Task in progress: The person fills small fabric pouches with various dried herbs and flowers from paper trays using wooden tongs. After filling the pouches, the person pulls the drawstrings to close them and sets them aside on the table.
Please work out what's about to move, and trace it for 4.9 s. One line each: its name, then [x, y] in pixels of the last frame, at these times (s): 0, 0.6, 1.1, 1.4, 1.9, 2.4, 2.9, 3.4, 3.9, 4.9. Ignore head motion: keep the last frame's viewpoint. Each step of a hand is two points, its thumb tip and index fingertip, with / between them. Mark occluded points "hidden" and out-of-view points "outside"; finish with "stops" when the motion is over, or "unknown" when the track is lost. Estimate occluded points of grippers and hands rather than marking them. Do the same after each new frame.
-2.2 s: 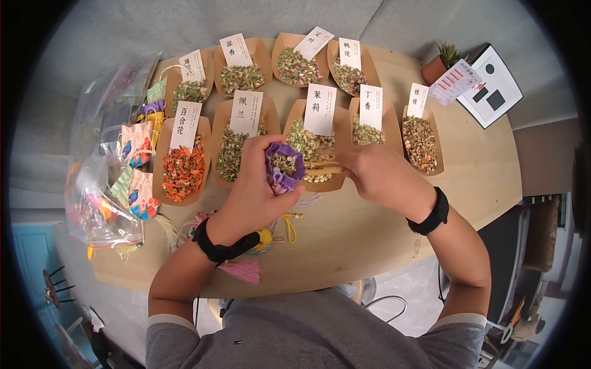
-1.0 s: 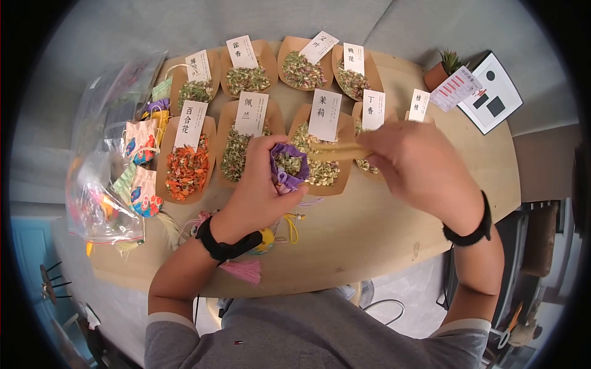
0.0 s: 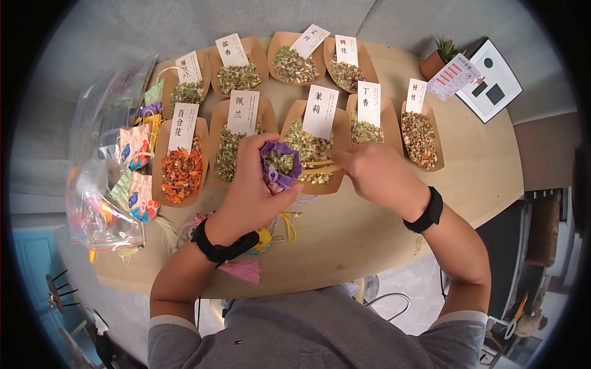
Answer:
wooden tongs: [325, 167] [350, 143] [329, 173] [345, 150] [327, 170] [344, 155] [326, 140] [336, 151] [326, 170] [314, 150]
right hand: [352, 170]/[342, 162] [380, 153]/[367, 141] [364, 173]/[359, 167] [371, 163]/[368, 157] [357, 177]/[352, 172] [377, 163]/[369, 156] [369, 149]/[355, 139] [366, 162]/[362, 157] [352, 171]/[341, 163] [363, 152]/[348, 141]

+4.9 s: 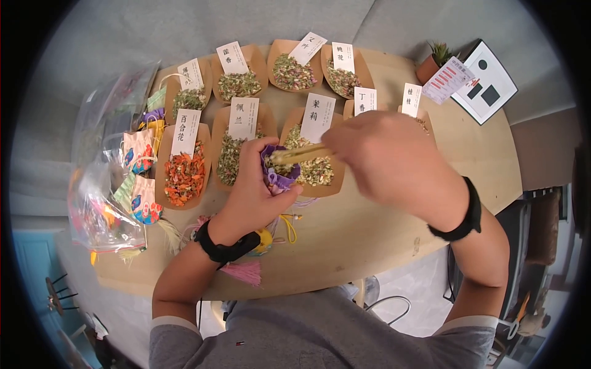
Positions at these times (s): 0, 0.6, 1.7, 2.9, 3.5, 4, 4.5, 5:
purple drawstring pouch: [280, 170] [279, 168] [280, 168] [280, 168] [281, 167] [281, 168] [272, 164] [267, 182]
wooden tongs: [312, 152] [329, 157] [342, 147] [327, 180] [329, 176] [322, 148] [334, 138] [291, 149]
left hand: [290, 185]/[275, 140] [289, 185]/[274, 140] [291, 187]/[274, 140] [292, 188]/[276, 141] [291, 188]/[275, 140] [291, 186]/[274, 139] [295, 188]/[263, 135] [285, 191]/[254, 148]
right hand: [358, 154]/[343, 143] [355, 165]/[352, 164] [377, 157]/[363, 145] [355, 183]/[346, 171] [360, 178]/[352, 173] [365, 154]/[351, 142] [329, 177]/[337, 161] [279, 179]/[284, 185]

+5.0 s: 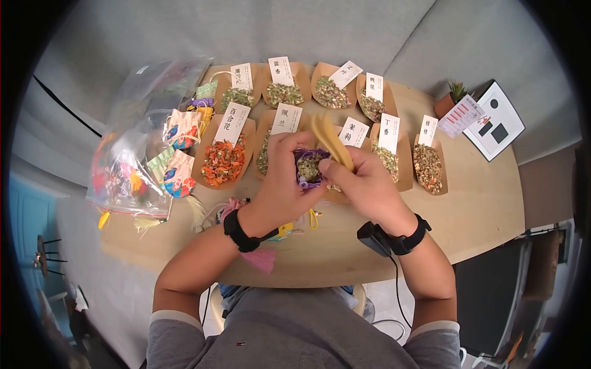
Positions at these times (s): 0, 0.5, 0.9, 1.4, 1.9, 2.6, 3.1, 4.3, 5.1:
purple drawstring pouch: [310, 168] [321, 189] [329, 216] [325, 222] [331, 234] [328, 255] [303, 248] [285, 222] [285, 216]
wooden tongs: [334, 145] [343, 156] [346, 178] [351, 213] [387, 208] [408, 238] [359, 269] [306, 228] [339, 239]
cream pouch with red and blue print: [178, 175] [178, 175] [178, 175] [178, 175] [178, 175] [178, 175] [178, 175] [178, 175] [148, 193]
left hand: [321, 181]/[307, 137] [323, 210]/[311, 155] [309, 234]/[322, 209] [303, 228]/[317, 219] [290, 228]/[299, 224] [291, 265]/[298, 253] [324, 292]/[331, 295] [217, 227]/[217, 197] [142, 204]/[139, 194]
right hand: [322, 166]/[323, 173] [343, 183]/[339, 186] [348, 206]/[344, 212] [341, 236]/[339, 213] [368, 231]/[366, 223] [384, 266]/[369, 246] [330, 280]/[324, 260] [305, 240]/[299, 219] [326, 253]/[319, 235]

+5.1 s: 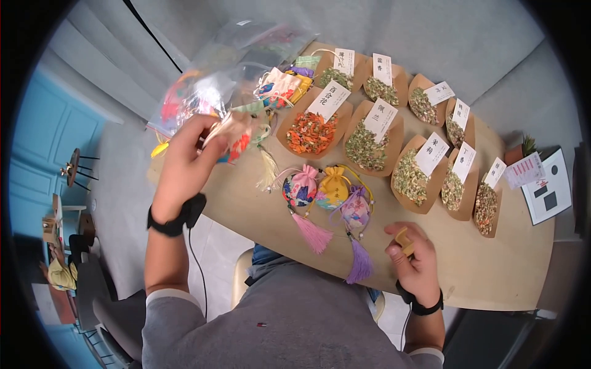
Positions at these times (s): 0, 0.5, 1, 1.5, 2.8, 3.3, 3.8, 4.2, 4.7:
wooden tongs: [405, 243] [375, 291] [445, 270] [455, 249] [449, 241] [485, 268] [466, 268] [465, 269] [456, 248]
cream pouch with red and blue print: [233, 135] [345, 265] [415, 256] [429, 251] [420, 250] [415, 247] [413, 248] [413, 248] [425, 253]
left hand: [225, 142]/[224, 132] [340, 258]/[354, 246] [403, 282]/[425, 262] [420, 260]/[428, 254] [403, 251]/[413, 249] [403, 252]/[411, 250] [404, 255]/[415, 253] [404, 257]/[417, 255] [407, 257]/[418, 257]
right hand: [388, 252]/[389, 232] [371, 289]/[373, 274] [421, 275]/[425, 268] [441, 253]/[444, 246] [441, 253]/[444, 252] [458, 264]/[464, 255] [442, 258]/[450, 255] [440, 264]/[451, 257] [454, 256]/[459, 254]

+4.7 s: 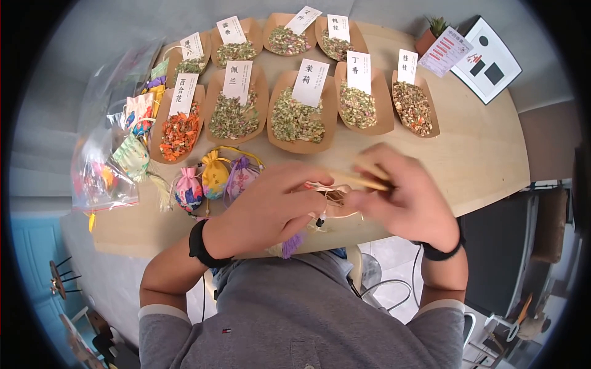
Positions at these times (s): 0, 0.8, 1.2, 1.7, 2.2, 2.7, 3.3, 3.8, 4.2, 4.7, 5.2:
wooden tongs: [363, 176] [399, 151] [405, 116] [379, 117] [379, 114] [408, 117] [408, 125] [379, 113] [377, 115] [388, 111] [407, 127]
cream pouch with red and blue print: [330, 198] [356, 177] [369, 156] [365, 157] [368, 168] [366, 153] [370, 158] [375, 152] [374, 157] [375, 160] [372, 165]
left hand: [308, 213]/[319, 207] [353, 203]/[341, 180] [370, 182]/[354, 153] [369, 186]/[351, 150] [370, 195]/[358, 159] [368, 177]/[355, 143] [368, 180]/[366, 140] [366, 172]/[371, 140] [360, 166]/[368, 139] [365, 155]/[374, 131] [369, 151]/[367, 141]
right hand: [366, 188]/[372, 182] [374, 179]/[375, 177] [415, 132]/[416, 123] [399, 127]/[387, 113] [405, 122]/[400, 121] [431, 126]/[426, 119] [433, 133]/[433, 132] [402, 122]/[400, 123] [397, 124]/[395, 118] [409, 119]/[403, 114] [430, 137]/[425, 126]

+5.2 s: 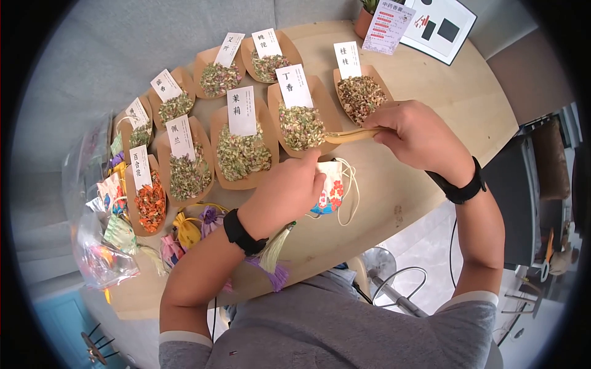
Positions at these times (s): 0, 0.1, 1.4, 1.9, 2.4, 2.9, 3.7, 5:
wooden tongs: [354, 136] [354, 137] [322, 166] [323, 163] [328, 168] [325, 168] [331, 120] [336, 116]
cream pouch with red and blue print: [328, 187] [328, 187] [317, 194] [305, 191] [303, 203] [316, 198] [301, 193] [304, 178]
left hand: [320, 174]/[317, 163] [319, 175]/[315, 165] [304, 211]/[306, 203] [313, 227]/[313, 218] [289, 240]/[265, 194] [312, 236]/[285, 168] [313, 220]/[295, 176] [315, 201]/[291, 159]
right hand: [382, 137]/[374, 127] [383, 140]/[375, 130] [336, 181]/[339, 172] [320, 186]/[326, 184] [315, 195]/[322, 194] [322, 195]/[326, 195] [350, 127]/[349, 118] [366, 117]/[356, 110]

